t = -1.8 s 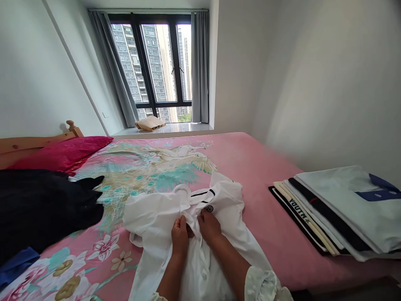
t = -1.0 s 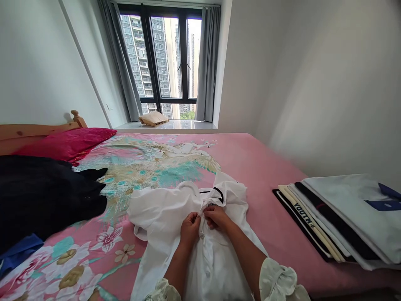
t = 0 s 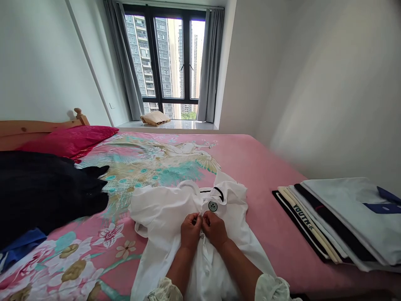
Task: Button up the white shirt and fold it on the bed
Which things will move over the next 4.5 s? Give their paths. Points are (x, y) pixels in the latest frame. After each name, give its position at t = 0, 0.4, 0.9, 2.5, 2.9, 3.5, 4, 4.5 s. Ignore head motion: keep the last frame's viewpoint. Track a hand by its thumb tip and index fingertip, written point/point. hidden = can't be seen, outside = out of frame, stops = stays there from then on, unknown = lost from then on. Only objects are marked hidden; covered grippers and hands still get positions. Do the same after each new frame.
white button-up shirt: (202, 233) (201, 235) (200, 236) (203, 238) (203, 238) (205, 241) (198, 293) outside
left hand: (201, 216)/(202, 216) (200, 216)/(202, 217) (203, 218)/(201, 219) (203, 223)/(202, 223) (202, 222)/(204, 221) (201, 228)/(203, 228) outside outside
right hand: (205, 218)/(204, 221) (205, 218)/(203, 221) (205, 219)/(202, 221) (204, 222)/(207, 223) (206, 218)/(208, 219) (217, 224)/(217, 220) (223, 276)/(210, 266) outside

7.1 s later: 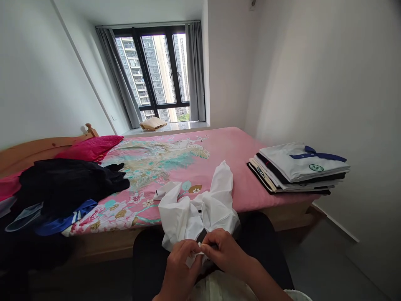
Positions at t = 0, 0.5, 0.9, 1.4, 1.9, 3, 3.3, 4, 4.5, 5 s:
left hand: (197, 253)/(198, 255) (196, 252)/(198, 252) (196, 262)/(203, 263) (200, 259)/(201, 264) (199, 262)/(203, 260) (204, 269)/(201, 284) (204, 270)/(201, 282) (204, 269)/(203, 277) (209, 272)/(204, 269) (206, 269)/(204, 269)
right hand: (205, 250)/(203, 255) (208, 255)/(202, 252) (209, 253)/(207, 255) (211, 257)/(205, 256) (212, 263)/(207, 262) (211, 275)/(210, 271) (211, 275)/(210, 272) (212, 276)/(210, 273) (211, 268)/(212, 268) (210, 268)/(212, 268)

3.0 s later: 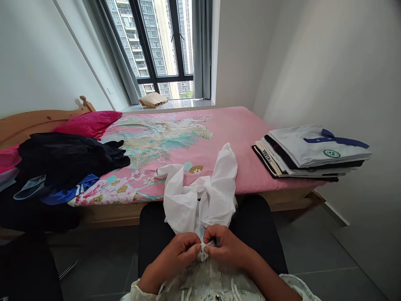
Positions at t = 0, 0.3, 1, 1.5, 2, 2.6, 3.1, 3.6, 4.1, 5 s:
left hand: (201, 246)/(197, 258) (200, 246)/(198, 256) (200, 246)/(200, 252) (205, 248)/(201, 245) (203, 245)/(200, 245) (195, 250)/(201, 252) (195, 247)/(198, 244) unknown
right hand: (208, 250)/(206, 247) (207, 250)/(206, 248) (208, 251)/(206, 248) (208, 245)/(208, 244) (206, 245)/(208, 245) (204, 241)/(205, 242) (204, 245)/(202, 245) (200, 249)/(203, 246) (205, 245)/(206, 244) (205, 249)/(208, 247)

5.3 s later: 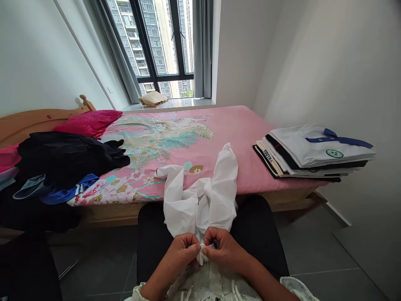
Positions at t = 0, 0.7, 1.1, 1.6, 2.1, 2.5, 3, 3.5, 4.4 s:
white button-up shirt: (200, 202) (201, 202) (200, 202) (201, 203) (200, 203) (202, 207) (200, 213) (190, 226) (184, 222)
left hand: (204, 245)/(198, 252) (204, 241)/(199, 249) (205, 242)/(201, 251) (206, 243)/(201, 251) (206, 242)/(202, 252) (191, 232)/(188, 241) (176, 214)/(178, 220) (145, 244)/(150, 228) (157, 231)/(163, 212)
right hand: (206, 251)/(208, 248) (207, 252)/(208, 245) (208, 252)/(209, 247) (209, 252)/(209, 247) (208, 250)/(210, 246) (212, 252)/(211, 249) (220, 239)/(222, 237) (216, 218)/(216, 221) (203, 203)/(191, 203)

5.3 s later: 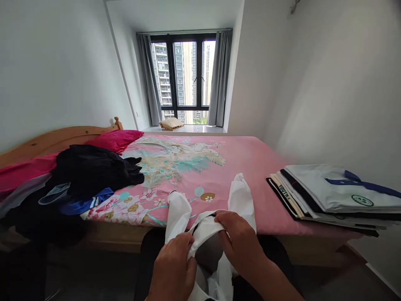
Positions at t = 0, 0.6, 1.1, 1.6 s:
left hand: (187, 257)/(195, 242) (191, 274)/(197, 241) (179, 240)/(190, 236) (155, 245)/(161, 244)
right hand: (226, 229)/(214, 223) (242, 245)/(224, 223) (237, 237)/(230, 210) (243, 252)/(232, 234)

